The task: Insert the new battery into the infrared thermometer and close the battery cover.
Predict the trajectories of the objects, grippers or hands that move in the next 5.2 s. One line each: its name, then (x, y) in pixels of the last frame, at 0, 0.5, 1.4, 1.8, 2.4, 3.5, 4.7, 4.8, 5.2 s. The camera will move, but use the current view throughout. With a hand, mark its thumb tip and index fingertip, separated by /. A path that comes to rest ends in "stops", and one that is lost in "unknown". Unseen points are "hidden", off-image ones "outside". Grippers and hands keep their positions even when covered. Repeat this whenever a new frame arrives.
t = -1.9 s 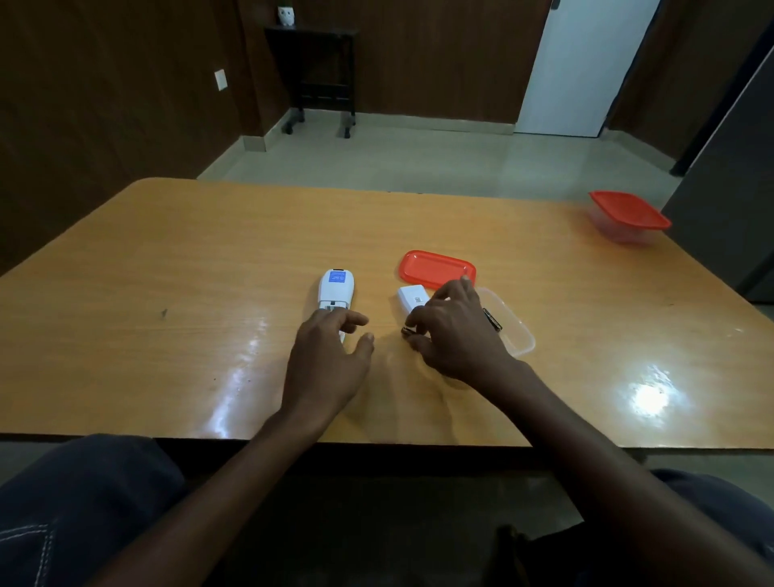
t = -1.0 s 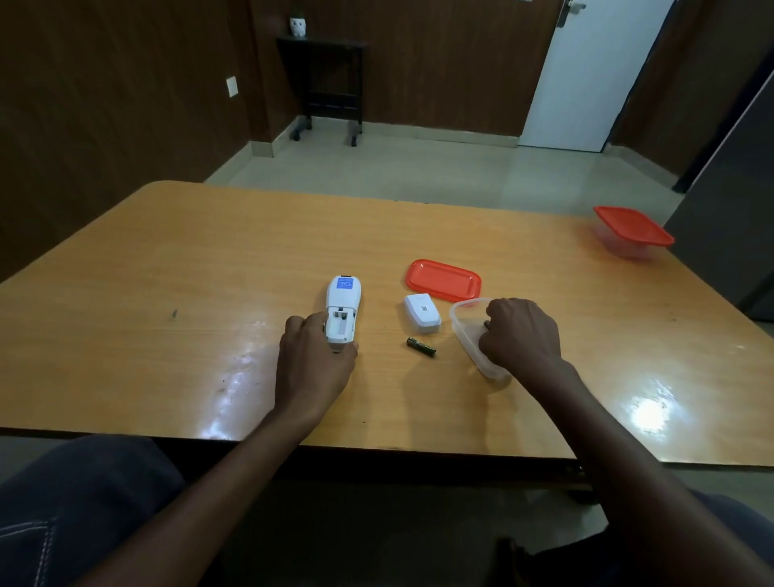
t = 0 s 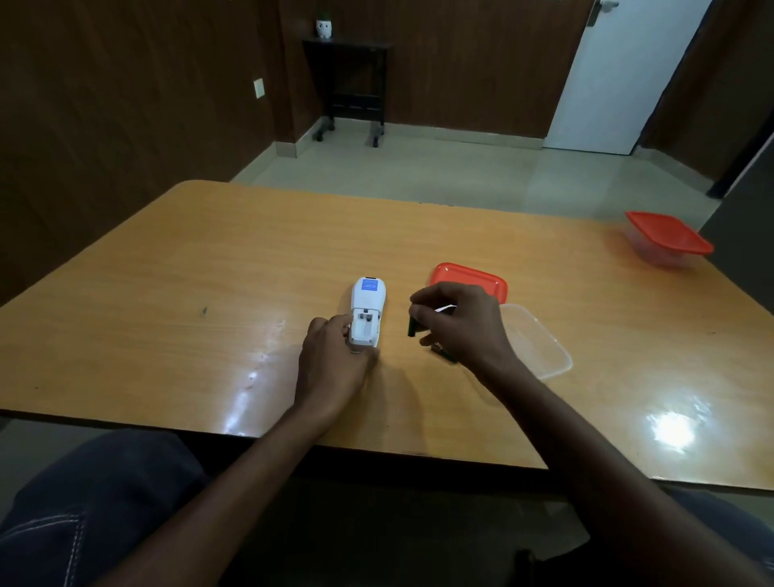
small black battery: (412, 323) (372, 322) (374, 325) (367, 321) hidden (365, 326) stops
small black battery: (443, 353) hidden hidden hidden hidden hidden hidden hidden (362, 326)
left hand: (375, 345)/(354, 312) (376, 337)/(356, 309) (372, 339)/(355, 309) (372, 343)/(362, 315) (364, 333)/(359, 317) (372, 342)/(354, 314) stops
right hand: (421, 311)/(415, 302) (368, 337)/(369, 312) (381, 337)/(364, 316) (376, 323)/(370, 318) (354, 322)/(360, 322) (420, 349)/(415, 339) (377, 322)/(364, 315) (380, 319)/(364, 313) (371, 309)/(367, 297)

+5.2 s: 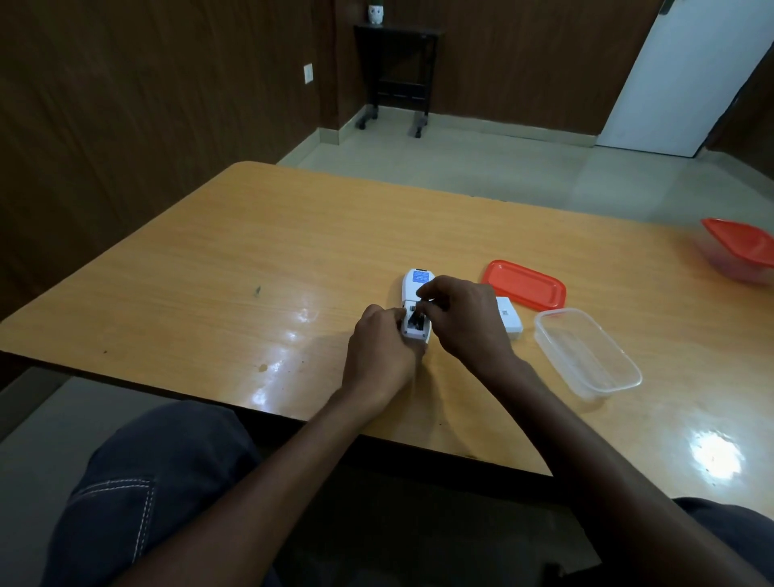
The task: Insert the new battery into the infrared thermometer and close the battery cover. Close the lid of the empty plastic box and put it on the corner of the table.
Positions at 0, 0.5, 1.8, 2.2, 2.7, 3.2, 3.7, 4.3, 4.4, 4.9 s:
white remote-style device (thermometer): (416, 303) (419, 300) (414, 301) (414, 302) (465, 295) (478, 304) (477, 315) (465, 305) (457, 299) (451, 309)
white battery cover: (508, 315) (508, 315) (422, 321) (426, 322) (463, 329) (476, 338) (478, 350) (475, 338) (468, 331) hidden
left hand: (423, 335)/(413, 311) (422, 328)/(413, 310) (379, 323)/(395, 305) (401, 318)/(408, 312) (444, 309)/(453, 292) (452, 313)/(467, 294) (454, 325)/(469, 307) (451, 299)/(460, 292) (454, 298)/(442, 286) (439, 301)/(433, 281)
right hand: (427, 302)/(423, 290) (421, 317)/(409, 297) (410, 324)/(422, 320) (412, 324)/(421, 312) (433, 373)/(463, 248) (447, 393)/(479, 243) (446, 394)/(461, 259) (441, 367)/(466, 254) (438, 354)/(463, 256) (473, 314)/(462, 288)

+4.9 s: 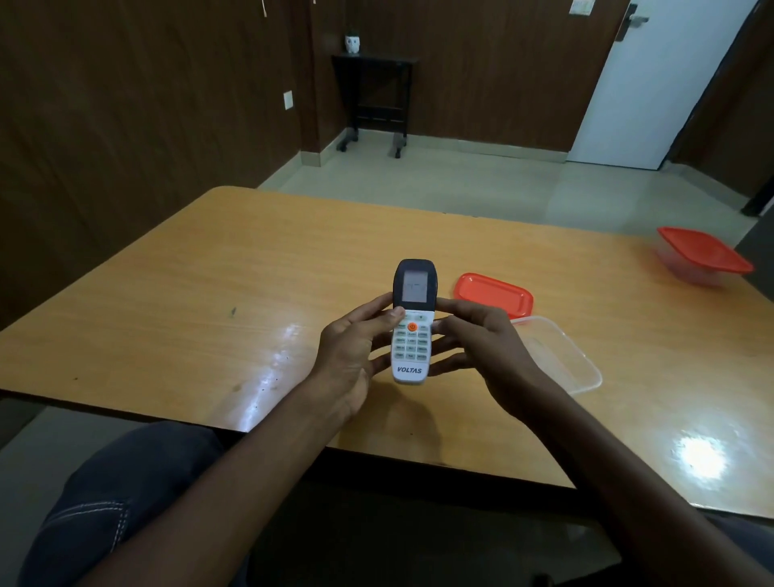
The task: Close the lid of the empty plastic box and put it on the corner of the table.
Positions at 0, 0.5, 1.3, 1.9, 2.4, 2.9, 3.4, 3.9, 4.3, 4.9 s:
white remote-style device (thermometer): (412, 321) (426, 330) (429, 275) (464, 267) (474, 268) stops
red plastic lid: (493, 294) (493, 294) (493, 294) (493, 294) (520, 278) (577, 225) (507, 314) (500, 323) (490, 317) (495, 318)
clear plastic box: (558, 355) (558, 355) (558, 355) (558, 355) (558, 355) (558, 355) (558, 355) (497, 328) (446, 324) (445, 323)
left hand: (405, 314)/(399, 295) (418, 323)/(409, 307) (409, 331)/(395, 324) (410, 331)/(396, 325) (416, 331)/(401, 326) (458, 314)/(447, 297) (435, 317)/(421, 305) (437, 321)/(420, 308) (424, 320)/(405, 299) (422, 319)/(405, 299)
right hand: (438, 325)/(428, 301) (410, 347)/(426, 322) (415, 278)/(443, 274) (456, 269)/(481, 264) (498, 299)/(527, 297) (489, 273)/(517, 248) (547, 325)/(551, 318) (493, 323)/(499, 310) (478, 320)/(474, 305) (475, 316)/(477, 305)

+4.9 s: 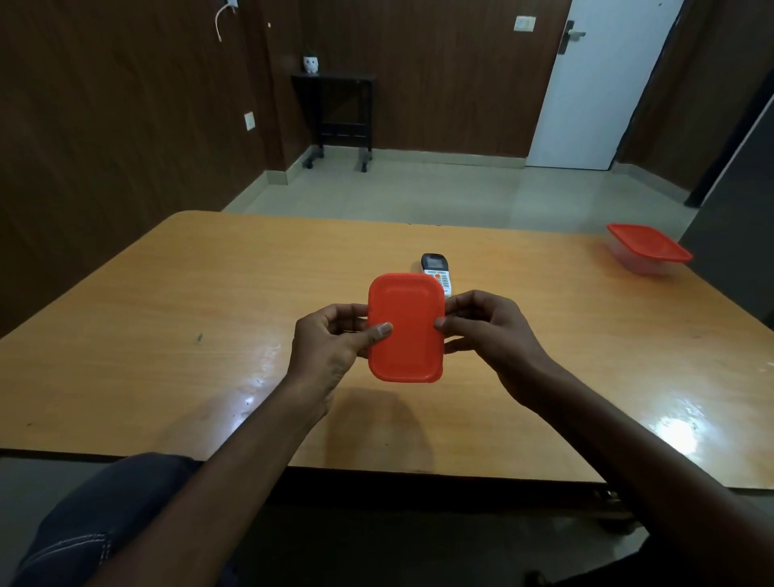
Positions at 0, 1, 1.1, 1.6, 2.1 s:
red plastic lid: (406, 328) (394, 315) (397, 304) (389, 302) (329, 332)
clear plastic box: (406, 332) (395, 314) (398, 302) (397, 299) (362, 331)
left hand: (388, 329)/(370, 311) (367, 312)/(350, 303) (390, 328)/(369, 315) (385, 325)/(362, 312) (343, 326)/(333, 312)
right hand: (439, 323)/(440, 311) (433, 327)/(437, 317) (435, 321)/(440, 317) (422, 327)/(434, 315) (396, 337)/(401, 334)

